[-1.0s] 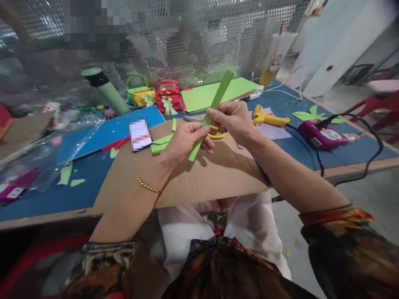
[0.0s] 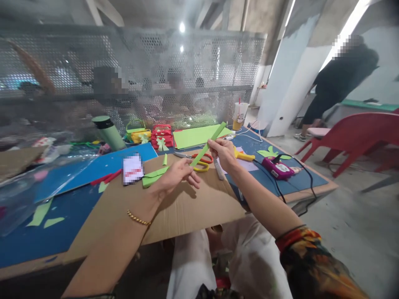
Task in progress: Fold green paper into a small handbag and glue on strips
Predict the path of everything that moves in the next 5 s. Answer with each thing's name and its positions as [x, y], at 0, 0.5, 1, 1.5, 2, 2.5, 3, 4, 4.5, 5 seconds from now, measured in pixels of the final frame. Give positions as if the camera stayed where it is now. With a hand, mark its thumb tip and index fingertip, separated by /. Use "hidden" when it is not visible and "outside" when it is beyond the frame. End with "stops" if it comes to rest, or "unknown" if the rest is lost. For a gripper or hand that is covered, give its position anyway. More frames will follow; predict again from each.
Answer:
long green paper strip: [207, 146] [205, 154] [197, 156] [213, 147] [211, 152] [207, 154] [205, 159] [197, 164] [209, 153] [209, 153]
folded green paper handbag body: [155, 176] [155, 176] [155, 176] [155, 176] [155, 176] [172, 176] [168, 178] [183, 183] [181, 163] [183, 164]
left hand: [198, 168]/[199, 167] [202, 171]/[200, 176] [194, 165]/[195, 171] [192, 158]/[194, 163] [167, 187]/[170, 166] [174, 175]/[176, 160] [165, 173]/[162, 178] [187, 170]/[184, 174] [183, 160]/[178, 148] [179, 153]/[178, 154]
right hand: [205, 140]/[212, 152] [206, 138]/[212, 150] [222, 130]/[224, 137] [209, 137]/[210, 145] [205, 139]/[206, 148] [196, 145]/[200, 154] [191, 150]/[198, 161] [191, 171]/[194, 175] [194, 155]/[198, 157] [194, 155]/[200, 155]

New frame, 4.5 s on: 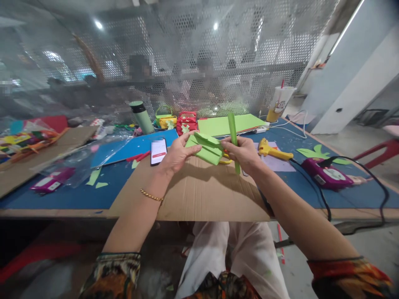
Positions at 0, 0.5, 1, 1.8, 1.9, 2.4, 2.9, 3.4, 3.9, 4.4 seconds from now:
long green paper strip: [234, 143] [235, 143] [228, 147] [230, 144] [228, 146] [234, 141] [243, 139] [231, 148] [214, 149] [216, 149]
folded green paper handbag body: [205, 148] [207, 149] [206, 157] [207, 150] [206, 150] [205, 151] [215, 133] [201, 134] [189, 129] [194, 130]
left hand: [205, 147]/[201, 134] [202, 139]/[200, 140] [202, 150]/[204, 148] [216, 150]/[214, 146] [216, 150]/[214, 146] [207, 155]/[208, 152] [199, 132]/[200, 129] [213, 140]/[212, 143] [200, 135]/[197, 141] [201, 138]/[200, 144]
right hand: [217, 143]/[221, 146] [218, 143]/[224, 144] [214, 151]/[215, 154] [218, 145]/[222, 149] [216, 147]/[222, 151] [218, 142]/[220, 149] [226, 135]/[232, 143] [214, 139]/[217, 149] [214, 146]/[224, 160] [220, 147]/[229, 159]

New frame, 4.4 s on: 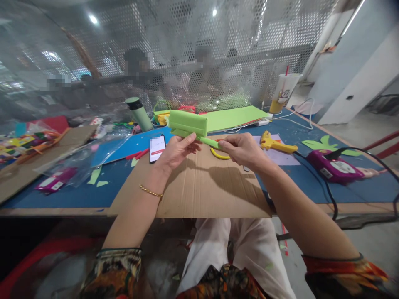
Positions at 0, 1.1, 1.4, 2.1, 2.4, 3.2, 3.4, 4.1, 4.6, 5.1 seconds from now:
long green paper strip: [215, 145] [235, 138] [234, 138] [215, 142] [210, 145] [202, 171] stops
folded green paper handbag body: [188, 125] [210, 130] [209, 130] [196, 167] stops
yellow hot glue gun: [272, 144] [272, 144] [272, 144] [272, 144] [272, 144] [272, 144] [270, 141] [270, 134] [270, 122] [245, 131]
left hand: [199, 134]/[199, 140] [208, 149]/[207, 145] [195, 131]/[201, 134] [200, 141]/[196, 139] [216, 140]/[217, 147] [214, 144]/[211, 150] [212, 144]/[211, 150] [210, 143]/[210, 149] [210, 143]/[210, 149] [207, 144]/[212, 148]
right hand: [219, 142]/[228, 155] [216, 136]/[225, 143] [217, 138]/[224, 144] [216, 146]/[218, 140] [216, 146]/[214, 143] [282, 140]/[283, 138] [273, 144]/[276, 138] [270, 138]/[272, 140] [262, 123]/[265, 135] [246, 137]/[247, 151]

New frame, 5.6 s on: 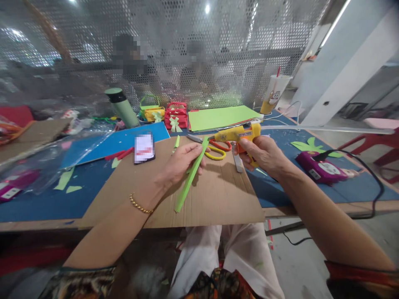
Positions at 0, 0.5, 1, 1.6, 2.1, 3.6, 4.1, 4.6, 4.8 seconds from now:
long green paper strip: [192, 174] [187, 177] [185, 177] [184, 176] [184, 176] [182, 177] [189, 172] [183, 175] [183, 171]
yellow hot glue gun: [240, 136] [240, 136] [243, 136] [247, 136] [254, 134] [245, 135] [258, 124] [231, 116] [221, 118]
left hand: [206, 145]/[209, 153] [205, 147]/[210, 149] [207, 145]/[210, 149] [207, 146]/[208, 149] [206, 145]/[205, 149] [208, 150]/[208, 150] [207, 148]/[206, 150] [200, 139]/[195, 150] [197, 135]/[191, 147]
right hand: [239, 139]/[237, 154] [238, 138]/[242, 157] [233, 139]/[243, 157] [231, 141]/[243, 158] [242, 137]/[240, 155] [233, 139]/[238, 156] [238, 134]/[246, 140] [215, 126]/[225, 130] [207, 127]/[217, 129]

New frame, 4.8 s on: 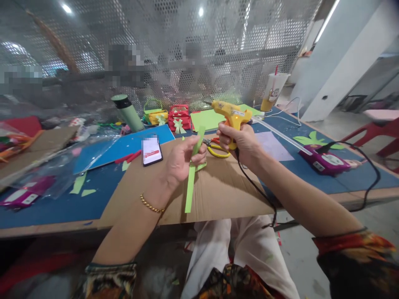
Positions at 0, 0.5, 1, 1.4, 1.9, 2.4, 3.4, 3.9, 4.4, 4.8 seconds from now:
long green paper strip: [192, 169] [194, 166] [192, 168] [190, 172] [181, 178] [193, 177] [220, 174] [221, 182] stops
folded green paper handbag body: [200, 165] [200, 165] [200, 165] [200, 165] [200, 165] [200, 165] [200, 165] [196, 163] [207, 168] [211, 158]
yellow hot glue gun: [232, 115] [236, 120] [232, 123] [233, 124] [234, 123] [226, 132] [230, 128] [224, 134] [224, 134] [227, 130]
left hand: [203, 134]/[199, 145] [204, 143]/[201, 144] [203, 144]/[204, 145] [208, 148]/[204, 157] [199, 150]/[193, 158] [203, 147]/[202, 150] [188, 148]/[181, 140] [179, 161]/[186, 144] [184, 166]/[186, 160] [188, 163]/[191, 156]
right hand: [214, 125]/[223, 127] [218, 130]/[226, 134] [216, 136]/[222, 139] [215, 135]/[225, 137] [216, 135]/[224, 137] [207, 138]/[215, 143] [212, 142]/[222, 140] [207, 150]/[220, 146] [211, 152]/[218, 148] [213, 151]/[218, 147]

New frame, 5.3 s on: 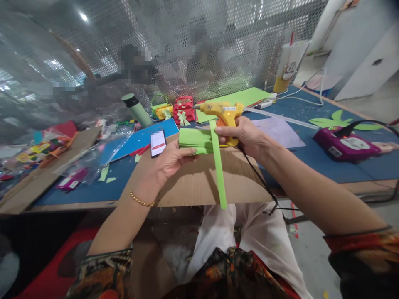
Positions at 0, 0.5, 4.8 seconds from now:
long green paper strip: [218, 164] [221, 157] [274, 181]
folded green paper handbag body: [196, 140] [190, 124] [199, 159]
yellow hot glue gun: [224, 113] [234, 104] [247, 160]
left hand: [200, 152]/[198, 140] [193, 143]/[189, 135] [206, 172]/[203, 178]
right hand: [206, 131]/[219, 129] [217, 121]/[226, 118] [236, 172]/[252, 174]

